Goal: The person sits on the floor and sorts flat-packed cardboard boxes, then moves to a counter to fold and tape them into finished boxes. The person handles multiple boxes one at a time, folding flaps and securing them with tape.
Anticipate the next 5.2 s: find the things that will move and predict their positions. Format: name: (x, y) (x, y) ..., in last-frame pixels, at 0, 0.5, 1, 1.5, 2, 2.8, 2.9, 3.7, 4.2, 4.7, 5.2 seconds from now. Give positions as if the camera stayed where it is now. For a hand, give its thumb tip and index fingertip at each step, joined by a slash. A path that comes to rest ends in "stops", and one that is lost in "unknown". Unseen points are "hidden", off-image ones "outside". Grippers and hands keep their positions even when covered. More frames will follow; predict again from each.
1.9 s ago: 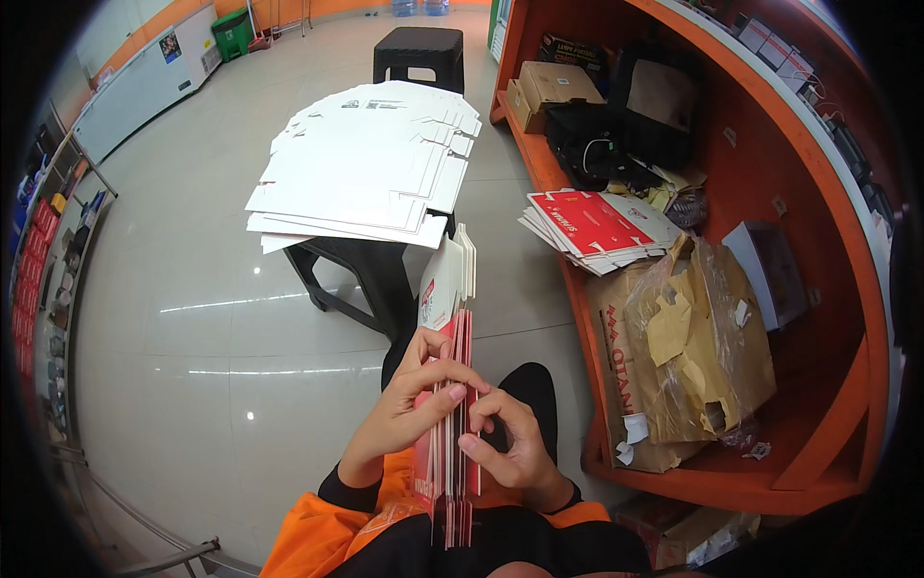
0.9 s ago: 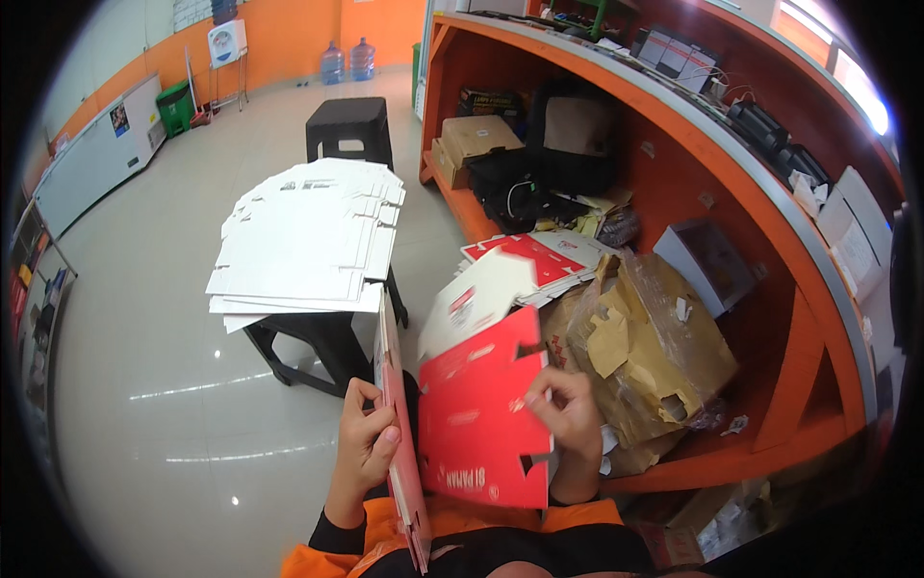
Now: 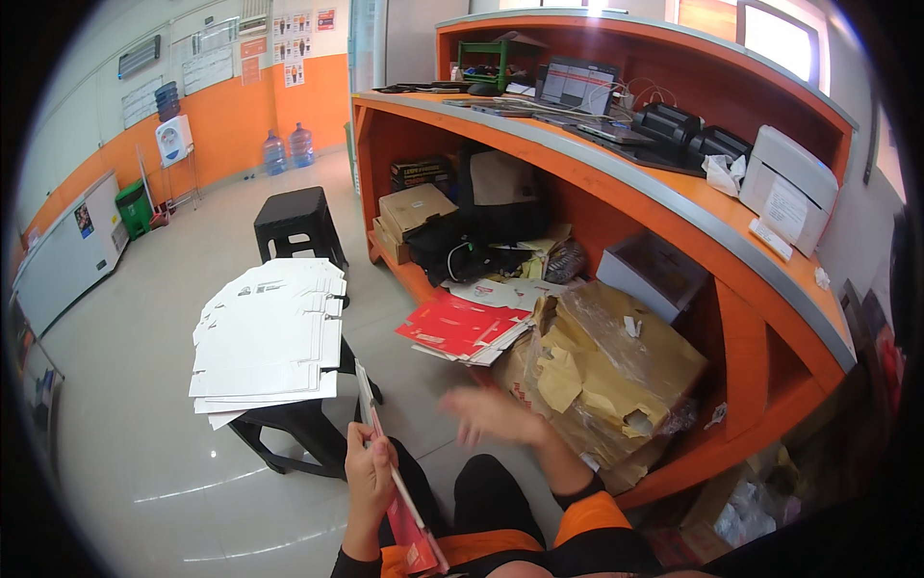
thin bundle of red and white flat boxes: (469, 315) (469, 315) (421, 307) (425, 303) (426, 294) (423, 280) (418, 282) (424, 288) (425, 300) (422, 276) (429, 244)
thin bundle of red and white flat boxes: (396, 484) (474, 448) (575, 367) (672, 347) (626, 332) stops
thick stack of white-backed flat boxes: (476, 334) (476, 334) (476, 334) (476, 334) (476, 334) (501, 326) (497, 323) (491, 330) (489, 325) (493, 328) (466, 331)
left hand: (380, 441)/(392, 466) (490, 398)/(489, 381) (402, 392)/(389, 367) (394, 363)/(396, 343) (400, 354)/(404, 342) (435, 340)/(439, 329) (435, 334)/(439, 327) (454, 347)/(455, 339) (424, 353)/(416, 356) (419, 321)/(412, 316) (454, 278)/(446, 273)
right hand: (452, 412)/(439, 404) (500, 469)/(491, 456) (659, 437)/(661, 407) (693, 413)/(700, 405) (549, 370)/(559, 354) (478, 341)/(480, 347) (480, 327)/(483, 333) (535, 276)/(537, 278) (551, 267)/(554, 268) (552, 266)/(553, 265) (531, 295)/(532, 290)

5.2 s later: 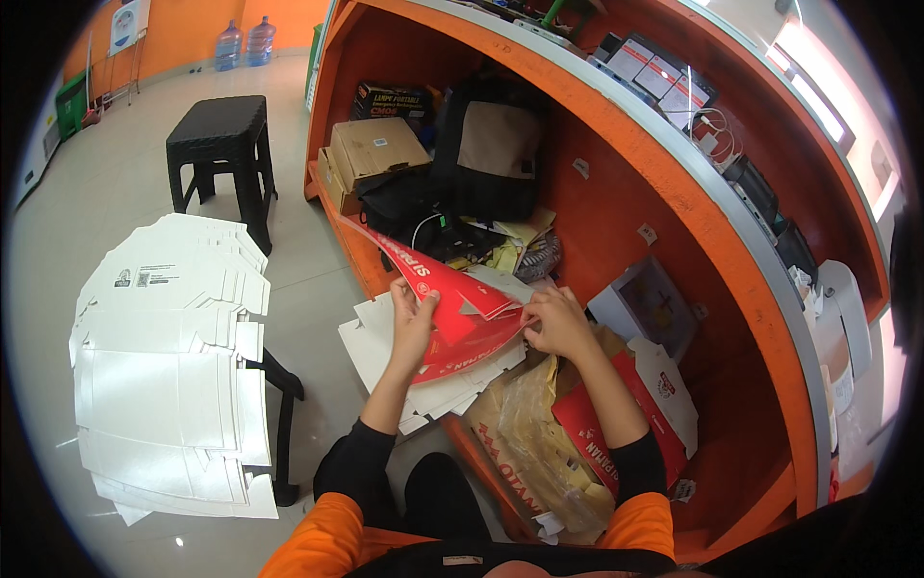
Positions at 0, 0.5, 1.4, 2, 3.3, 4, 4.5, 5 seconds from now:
thin bundle of red and white flat boxes: (448, 296) (474, 318) (476, 298) (462, 249) (480, 280) (455, 294) (460, 300) (470, 345)
thick stack of white-backed flat boxes: (433, 361) (422, 358) (432, 355) (439, 340) (434, 335) (435, 323) (447, 317) (458, 337)
left hand: (433, 290)/(421, 278) (479, 337)/(483, 328) (396, 386)/(384, 374) (404, 384)/(383, 370) (400, 362)/(373, 356) (434, 325)/(400, 324) (429, 308)/(403, 298) (397, 334)/(384, 329)
right hand: (529, 331)/(532, 324) (520, 339)/(512, 322) (473, 320)/(485, 314) (498, 252)/(509, 256) (406, 265)/(400, 253) (498, 269)/(529, 269) (504, 261)/(521, 261) (515, 298)/(529, 306)

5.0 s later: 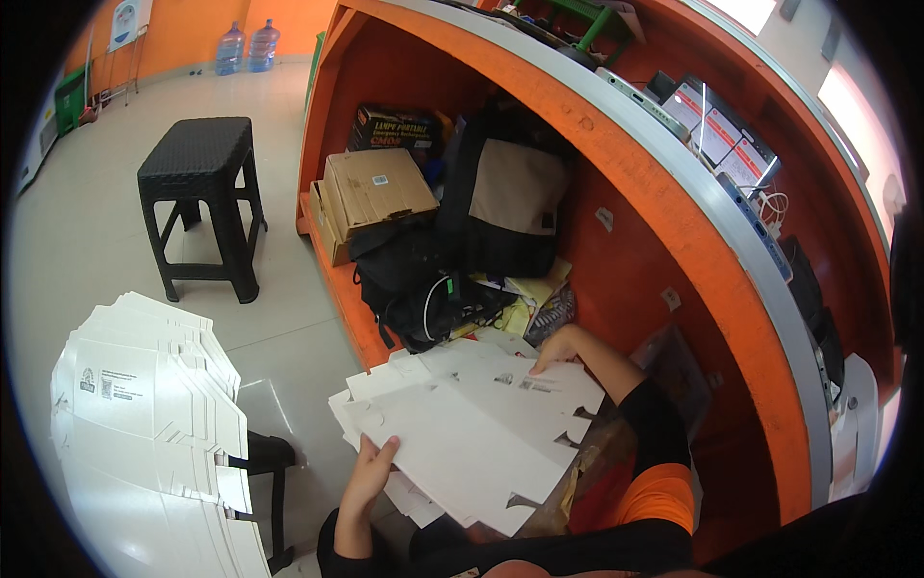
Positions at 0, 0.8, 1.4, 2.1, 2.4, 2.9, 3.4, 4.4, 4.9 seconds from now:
thick stack of white-backed flat boxes: (465, 431) (445, 426) (441, 426) (443, 420) (514, 385) (473, 393) (466, 409) (480, 401) (473, 405)
left hand: (397, 435)/(382, 419) (381, 447)/(364, 442) (380, 443)/(368, 434) (407, 444)/(388, 432) (497, 430)/(477, 412) (440, 414)/(418, 400) (413, 431)/(401, 427) (441, 417)/(433, 409) (457, 523)/(437, 496)
right hand: (527, 375)/(540, 378) (510, 359)/(541, 354) (493, 366)/(522, 356) (516, 369)/(517, 374) (555, 348)/(548, 356) (548, 345)/(535, 358) (531, 367)/(540, 378) (546, 358)/(548, 367) (581, 335)/(570, 318)

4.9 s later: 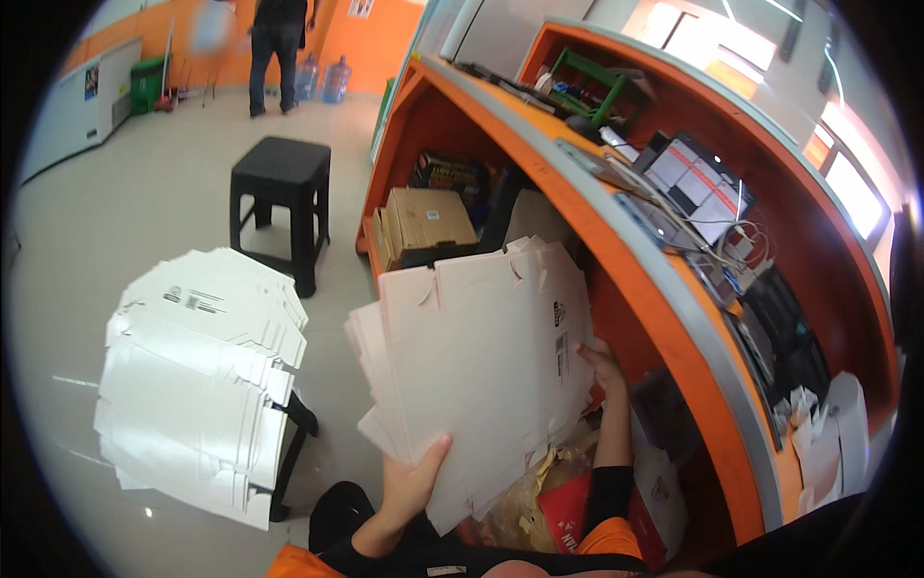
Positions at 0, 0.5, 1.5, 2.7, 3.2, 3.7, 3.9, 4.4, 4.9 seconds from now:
thick stack of white-backed flat boxes: (476, 376) (383, 513) (293, 564) (309, 545) (312, 560) (302, 548) (303, 549) (321, 547) outside
left hand: (442, 438)/(432, 420) outside outside (253, 563)/(240, 543) (248, 553)/(237, 533) (238, 531)/(240, 540) (241, 531)/(242, 539) (280, 571)/(247, 536) outside/(266, 576)
right hand: (576, 346)/(572, 336) (528, 423)/(513, 395) (387, 540)/(390, 514) (366, 542)/(384, 525) (384, 533)/(385, 536) (335, 551)/(354, 533) (295, 566)/(288, 537) (311, 557)/(307, 545) outside

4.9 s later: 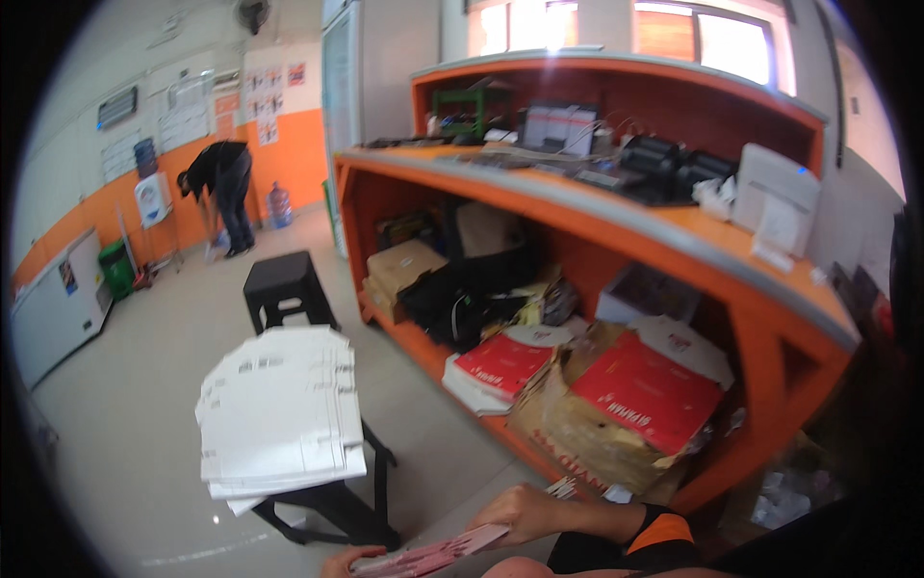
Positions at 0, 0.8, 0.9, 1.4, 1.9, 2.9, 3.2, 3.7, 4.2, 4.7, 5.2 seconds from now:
thick stack of white-backed flat boxes: (455, 543) (637, 76) outside hidden hidden hidden hidden hidden hidden hidden hidden
left hand: outside/(384, 551) (177, 46)/(267, 86) outside/(232, 42) unknown
right hand: (482, 551)/(469, 533) (851, 188)/(778, 177) unknown

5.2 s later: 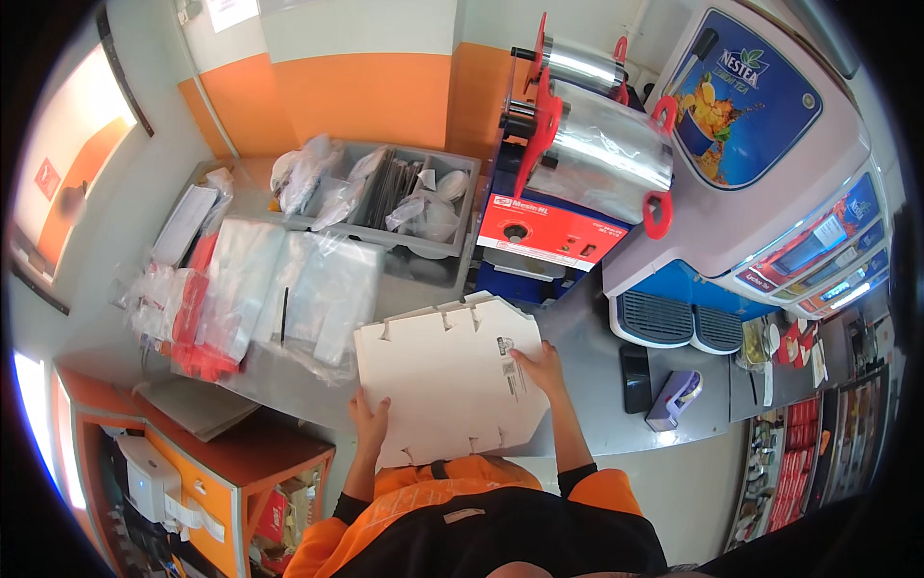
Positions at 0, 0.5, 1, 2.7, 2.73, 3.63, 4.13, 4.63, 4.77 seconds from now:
thick stack of white-backed flat boxes: (450, 380) (450, 383) (453, 383) (452, 405) (453, 407) (440, 384) (448, 380) stops
left hand: (383, 402)/(360, 388) (362, 397)/(364, 394) (360, 399)/(368, 397) (338, 419)/(337, 396) (338, 420)/(336, 397) (382, 405)/(356, 394) (388, 406)/(360, 391) (382, 381)/(358, 379) (387, 379)/(367, 376)
right hand: (512, 352)/(532, 345) (521, 354)/(532, 343) (527, 354)/(535, 342) (546, 397)/(567, 359) (540, 403)/(560, 363) (493, 359)/(529, 340) (502, 351)/(536, 331) (502, 342)/(535, 331) (505, 350)/(543, 334)

